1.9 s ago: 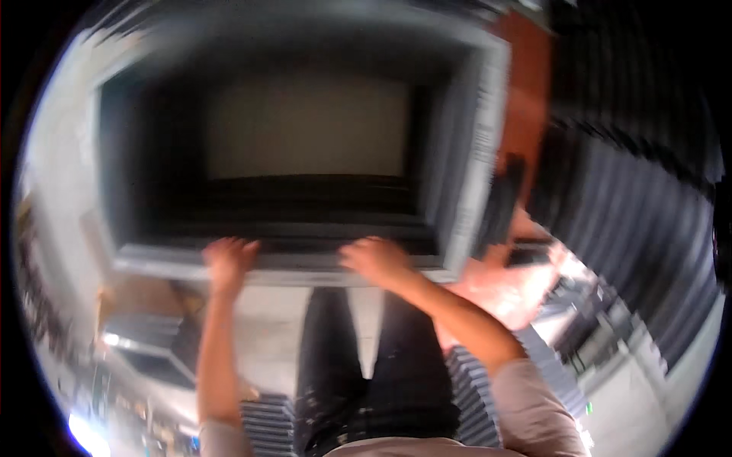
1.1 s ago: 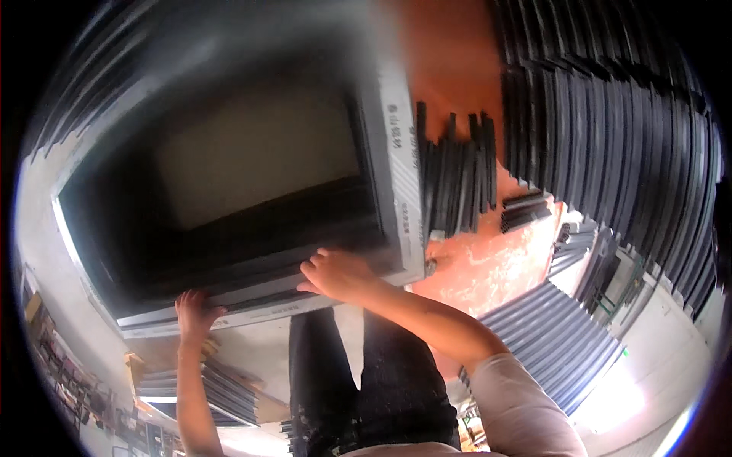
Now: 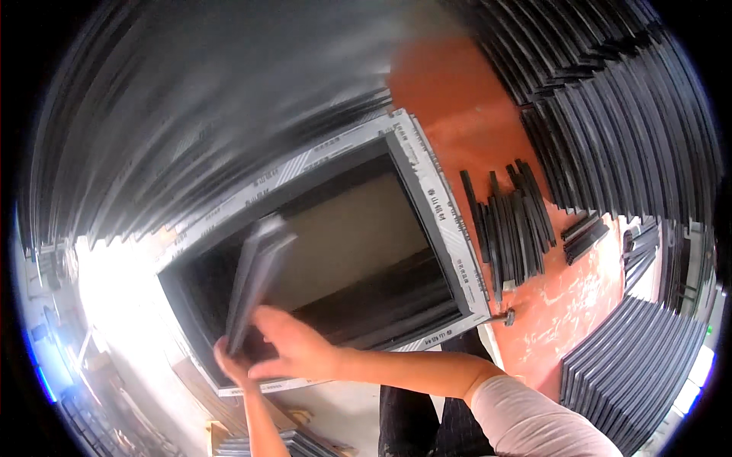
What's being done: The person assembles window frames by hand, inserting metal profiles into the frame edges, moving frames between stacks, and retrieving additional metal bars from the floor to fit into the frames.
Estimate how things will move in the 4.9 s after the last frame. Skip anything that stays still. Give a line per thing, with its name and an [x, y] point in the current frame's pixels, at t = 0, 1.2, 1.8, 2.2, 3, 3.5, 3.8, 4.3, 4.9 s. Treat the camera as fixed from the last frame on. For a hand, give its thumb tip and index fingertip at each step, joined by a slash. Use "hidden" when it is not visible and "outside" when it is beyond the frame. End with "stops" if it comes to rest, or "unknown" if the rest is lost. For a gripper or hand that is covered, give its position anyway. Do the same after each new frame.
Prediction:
long dark gray metal profile: [252, 286] [279, 222] [289, 197] [285, 201] [279, 212] [288, 204] [293, 195] [293, 196] [371, 318]
left hand: [232, 347]/[223, 340] [241, 246]/[233, 234] [249, 227]/[227, 195] [251, 233]/[225, 197] [250, 233]/[233, 193] [257, 229]/[242, 189] [239, 232]/[228, 197] [235, 233]/[225, 199] [299, 340]/[294, 322]
right hand: [255, 360]/[247, 309] [348, 182]/[347, 187] [329, 167]/[332, 172] [334, 179]/[339, 186] [348, 178]/[345, 172] [352, 178]/[350, 178] [332, 169]/[333, 173] [330, 168]/[329, 170] [450, 306]/[441, 312]

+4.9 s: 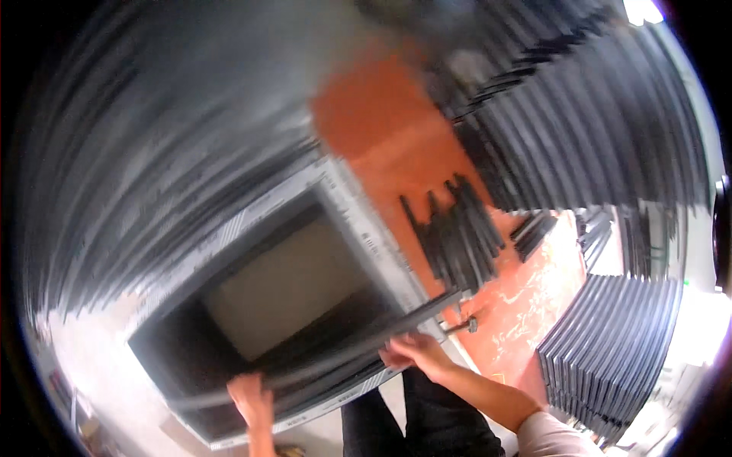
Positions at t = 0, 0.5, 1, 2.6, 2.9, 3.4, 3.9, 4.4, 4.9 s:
long dark gray metal profile: [326, 363] [510, 405] [650, 298] hidden hidden hidden hidden hidden hidden
left hand: [268, 394]/[258, 378] [421, 435]/[426, 426] [481, 385]/[487, 377] unknown
right hand: [395, 340]/[389, 345] [533, 415]/[540, 387] [649, 327]/[658, 315] [608, 336]/[606, 335] [621, 290]/[620, 289] [594, 258]/[592, 259] [575, 242]/[572, 253] [575, 256]/[575, 258] [575, 250]/[575, 252]

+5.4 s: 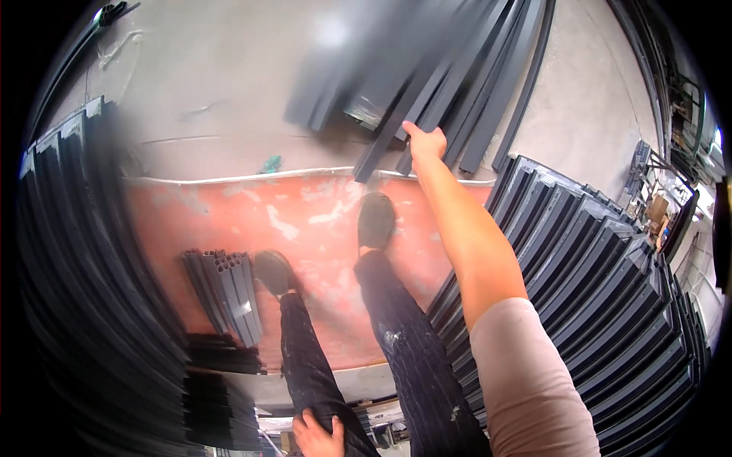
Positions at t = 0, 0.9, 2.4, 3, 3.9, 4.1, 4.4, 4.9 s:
long dark gray metal profile: [450, 82] outside outside outside [245, 447] [248, 442] [250, 439] [245, 443]
long dark gray metal profile: [437, 78] [527, 449] outside outside [238, 454] [238, 447] [240, 446] [243, 436]
left hand: [338, 417]/[305, 411] [306, 425]/[287, 414] outside outside outside/[246, 455] [250, 452]/[246, 449] [251, 451]/[247, 448] [256, 445]/[251, 442]
right hand: [404, 126]/[420, 132] outside outside outside outside/[238, 455] [243, 454]/[238, 450] [243, 451]/[238, 447] [248, 448]/[245, 444]

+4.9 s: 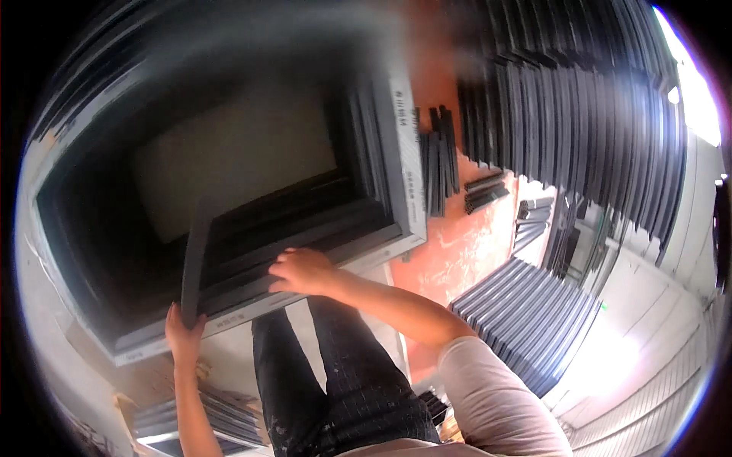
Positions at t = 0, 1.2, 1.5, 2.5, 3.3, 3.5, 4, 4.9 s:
long dark gray metal profile: [252, 280] [270, 276] [247, 264] [181, 105] [216, 66] [213, 65] [204, 70] [319, 200]
long dark gray metal profile: [193, 268] [186, 247] [162, 226] [157, 312] [164, 299] [165, 296] [161, 307] [205, 227]
left hand: [202, 319]/[176, 302] [201, 326]/[178, 307] [199, 347]/[180, 342] [232, 357]/[226, 361] [244, 363]/[225, 359] [247, 364]/[231, 363] [253, 368]/[238, 367] [223, 364]/[208, 365]
right hand: [274, 290]/[280, 276] [274, 290]/[281, 278] [263, 271]/[278, 255] [227, 99]/[239, 78] [207, 74]/[206, 67] [202, 74]/[202, 68] [197, 74]/[201, 70] [378, 348]/[396, 323]

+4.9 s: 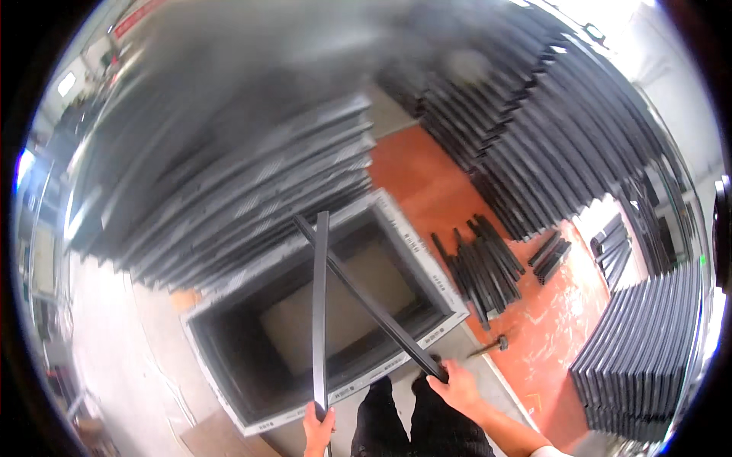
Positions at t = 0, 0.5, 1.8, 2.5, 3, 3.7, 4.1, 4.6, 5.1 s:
long dark gray metal profile: [369, 304] [605, 268] [647, 280] [636, 273] [639, 272] [650, 243] [645, 230] [638, 235] hidden
long dark gray metal profile: [319, 331] [549, 265] [647, 276] [636, 271] [639, 269] [649, 242] [644, 229] [637, 234] hidden
left hand: [330, 409]/[321, 411] [524, 369]/[520, 360] [648, 297]/[647, 308] [641, 276]/[639, 280] [633, 287]/[632, 288] [630, 233]/[629, 238] [616, 194]/[617, 196] [612, 168]/[613, 170] [602, 170]/[603, 173]
right hand: [428, 381]/[441, 365] [565, 398]/[578, 387] [632, 356]/[640, 348] [629, 354]/[629, 350] [649, 305]/[646, 310] [650, 253]/[651, 256] [641, 233]/[641, 236] [633, 241]/[634, 244] [634, 239]/[634, 245]

